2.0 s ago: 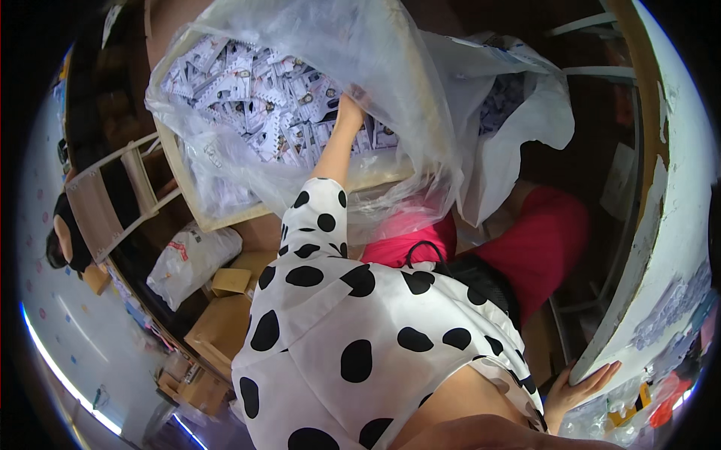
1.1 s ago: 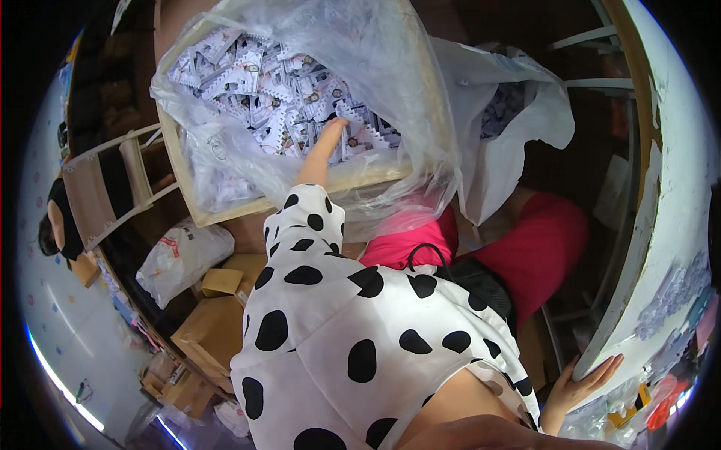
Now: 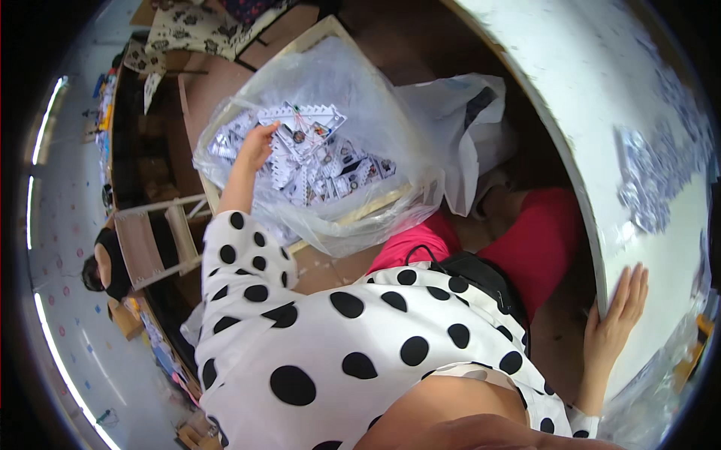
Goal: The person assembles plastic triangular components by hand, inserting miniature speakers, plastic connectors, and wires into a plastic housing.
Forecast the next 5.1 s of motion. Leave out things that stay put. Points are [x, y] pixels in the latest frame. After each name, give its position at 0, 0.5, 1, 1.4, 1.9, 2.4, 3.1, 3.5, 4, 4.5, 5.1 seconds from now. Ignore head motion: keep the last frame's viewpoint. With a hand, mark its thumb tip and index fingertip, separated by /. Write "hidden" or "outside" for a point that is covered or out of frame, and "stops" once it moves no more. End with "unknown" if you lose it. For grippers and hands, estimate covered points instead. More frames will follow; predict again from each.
triangular lavender toothed housing: [304, 124] [679, 173] [682, 232] [694, 244] [676, 183] [686, 218] [668, 183] [668, 208] [677, 225] stops
triangular lavender toothed housing: [293, 160] [612, 220] [654, 259] [667, 275] [650, 283] [646, 286] [646, 311] stops
small lavender gearbox base: hidden hidden hidden hidden hidden hidden [566, 105] [566, 105] [569, 98] [613, 226] [626, 228]
small grey motor with blue cap: hidden hidden hidden hidden hidden hidden hidden hidden [664, 188] [664, 188] [654, 174]
miniature round black speaker: hidden hidden hidden [674, 233] [656, 263] [650, 272] [655, 294] stops
left hand: [276, 120]/[276, 126] [653, 110]/[652, 120] [675, 212]/[664, 200] [683, 203]/[675, 198] [658, 166]/[651, 160] [673, 227]/[663, 223] [566, 109]/[569, 93] [576, 130]/[593, 103] [571, 123]/[576, 96] [600, 230]/[615, 208] [645, 152]/[653, 156]
right hand: [606, 299]/[629, 267] [610, 333]/[665, 306] [684, 262]/[692, 246] [629, 286]/[655, 294] [622, 336]/[631, 330] [619, 347]/[629, 337] [667, 222]/[691, 203] [638, 232]/[669, 212] [586, 231]/[607, 212] [619, 252]/[635, 250] [639, 226]/[650, 214]

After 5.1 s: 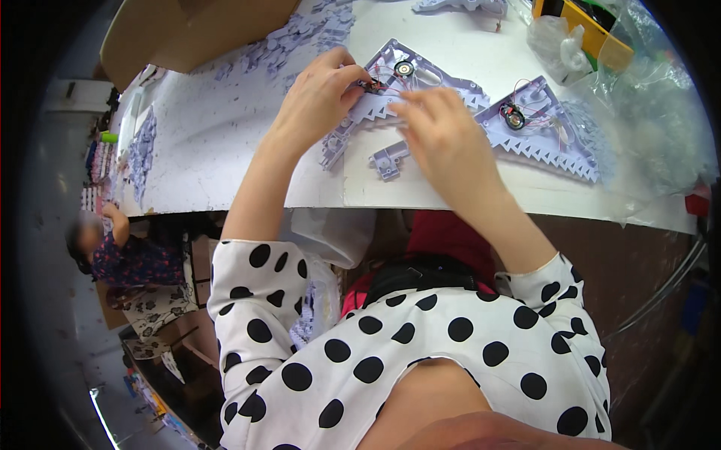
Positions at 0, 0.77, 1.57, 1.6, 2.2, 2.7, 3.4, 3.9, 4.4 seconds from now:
small grey motor with blue cap: [371, 85] [375, 80] [343, 75] [342, 80] [336, 91] [344, 107] [371, 111] [391, 141] [394, 143]
left hand: [357, 84]/[364, 73] [365, 73]/[363, 65] [348, 44]/[351, 47] [349, 47]/[352, 50] [339, 106]/[331, 81] [343, 121]/[336, 95] [380, 159]/[357, 126] [394, 165]/[362, 135] [383, 163]/[361, 132]
right hand: [411, 128]/[399, 111] [402, 74]/[406, 67] [398, 50]/[406, 27] [393, 45]/[402, 21] [352, 92]/[336, 72] [360, 103]/[351, 91] [385, 111]/[374, 97] [404, 139]/[400, 127] [408, 137]/[408, 132]

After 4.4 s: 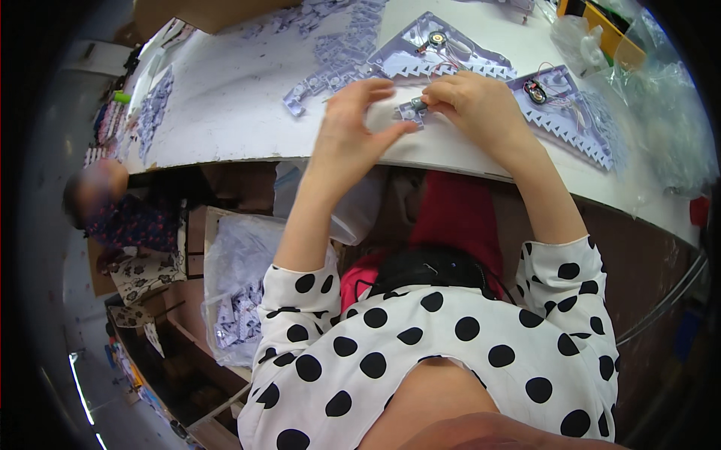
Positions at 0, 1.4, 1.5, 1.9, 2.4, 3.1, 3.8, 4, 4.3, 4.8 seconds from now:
small grey motor with blue cap: [419, 105] [417, 103] [419, 103] [428, 104] [428, 104] [439, 105] [435, 105] [439, 106] [437, 104] [444, 105]
small lavender gearbox cover: hidden [295, 28] [317, 18] [404, 44] [395, 75] [381, 101] [381, 107] [389, 109] [397, 108] [419, 109]
left hand: [404, 125]/[387, 91] [301, 43]/[291, 34] [328, 38]/[314, 24] [403, 82]/[397, 49] [380, 119]/[382, 76] [376, 123]/[369, 90] [374, 130]/[372, 97] [379, 133]/[382, 99] [386, 133]/[393, 101] [403, 135]/[418, 106]
right hand: [432, 103]/[433, 99] [424, 108]/[428, 99] [414, 93]/[424, 80] [417, 41]/[411, 33] [419, 79]/[400, 46] [444, 102]/[445, 101] [436, 103]/[435, 101] [439, 104]/[438, 103] [441, 105]/[441, 104] [456, 118]/[450, 108]

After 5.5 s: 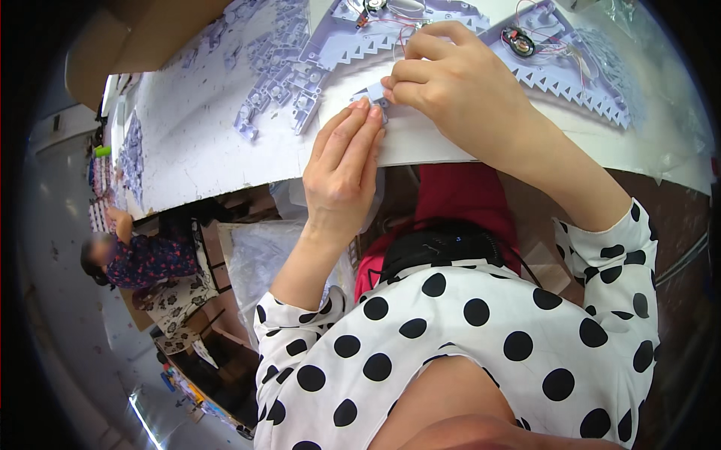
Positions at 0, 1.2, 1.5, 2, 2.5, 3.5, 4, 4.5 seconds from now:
triangular lavender toothed housing: [377, 22] [377, 22] [377, 22] [364, 3] outside stops
small lavender gearbox base: [372, 106] [304, 12] [328, 40] hidden hidden hidden hidden hidden
small lavender gearbox cover: [371, 97] [302, 7] [326, 33] hidden hidden hidden hidden hidden
small lavender gearbox base: hidden hidden hidden [311, 104] [311, 104] [311, 104] [326, 117] [422, 71]
left hand: [376, 132]/[378, 107] [273, 89]/[269, 67] [269, 106]/[263, 88] [254, 140]/[243, 123] [229, 161]/[220, 147] [267, 128]/[234, 103] [357, 124]/[333, 110] [338, 127]/[306, 98]
right hand: [407, 95]/[397, 84] [343, 2]/outside [357, 18]/[347, 11] [368, 25]/[357, 14] [383, 59]/[369, 44] [415, 159]/[404, 148] [391, 136]/[383, 118] [597, 73]/[603, 59]

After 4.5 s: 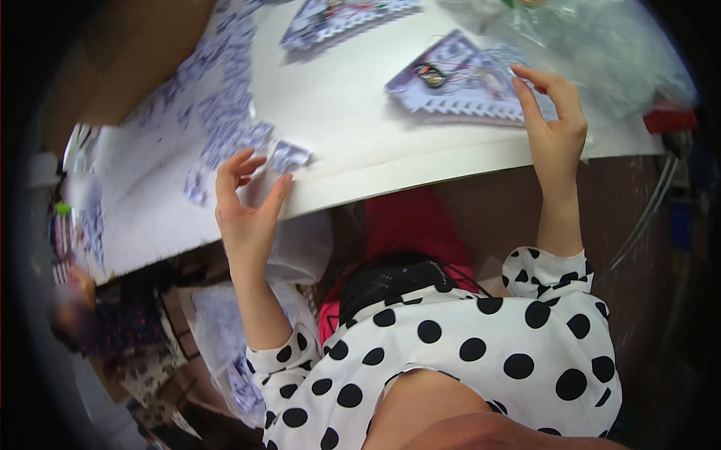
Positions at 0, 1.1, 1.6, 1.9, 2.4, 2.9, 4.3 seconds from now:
small grey motor with blue cap: hidden [435, 63] [437, 68] [437, 65] [441, 60] [446, 55] [358, 118]
miniature round black speaker: [430, 75] [461, 43] [459, 48] [451, 52] [448, 51] [462, 59] [440, 62]
left hand: [283, 178]/[252, 153] [420, 49]/[427, 48] [415, 57]/[416, 52] [431, 55]/[427, 48] [438, 54]/[450, 42] [449, 72]/[456, 51] [348, 137]/[345, 114]
right hand: [513, 85]/[516, 70] [466, 49]/[468, 45] [464, 54]/[468, 47] [456, 57]/[459, 47] [463, 59]/[464, 52] [478, 50]/[481, 43] [370, 129]/[358, 100]

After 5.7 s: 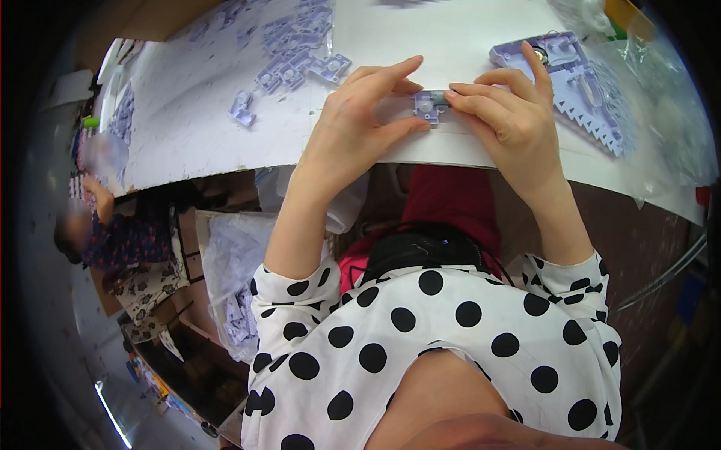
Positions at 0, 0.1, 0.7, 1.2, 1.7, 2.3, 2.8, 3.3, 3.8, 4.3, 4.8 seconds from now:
small lavender gearbox base: [428, 107] [432, 107] [432, 107] [432, 107] [432, 107] [432, 107] [432, 107] [435, 107] [427, 106] [425, 104] [525, 63]
small grey motor with blue cap: [442, 99] [444, 99] [445, 95] [451, 97] [459, 99] [456, 95] [458, 92] [463, 96] hidden hidden hidden
small lavender gearbox cover: [242, 109] [242, 109] [244, 105] [340, 103] [442, 64] [413, 90] [407, 90] [427, 96] [420, 99] [422, 95] [522, 58]
left hand: [420, 127]/[423, 57] [418, 126]/[422, 59] [258, 118]/[228, 93] [352, 125]/[319, 61] [432, 98]/[423, 54] [394, 122]/[394, 78] [387, 118]/[390, 77] [397, 120]/[415, 93] [404, 118]/[416, 101] [424, 125]/[424, 97] [529, 71]/[537, 46]
right hand: [459, 110]/[452, 97] [460, 109]/[459, 100] [461, 98]/[464, 92] [395, 113]/[376, 92] [466, 53]/[456, 47] [488, 115]/[490, 107] [483, 115]/[483, 111] [486, 125]/[486, 120] [453, 116]/[445, 97] [465, 111]/[442, 90] [558, 114]/[584, 79]

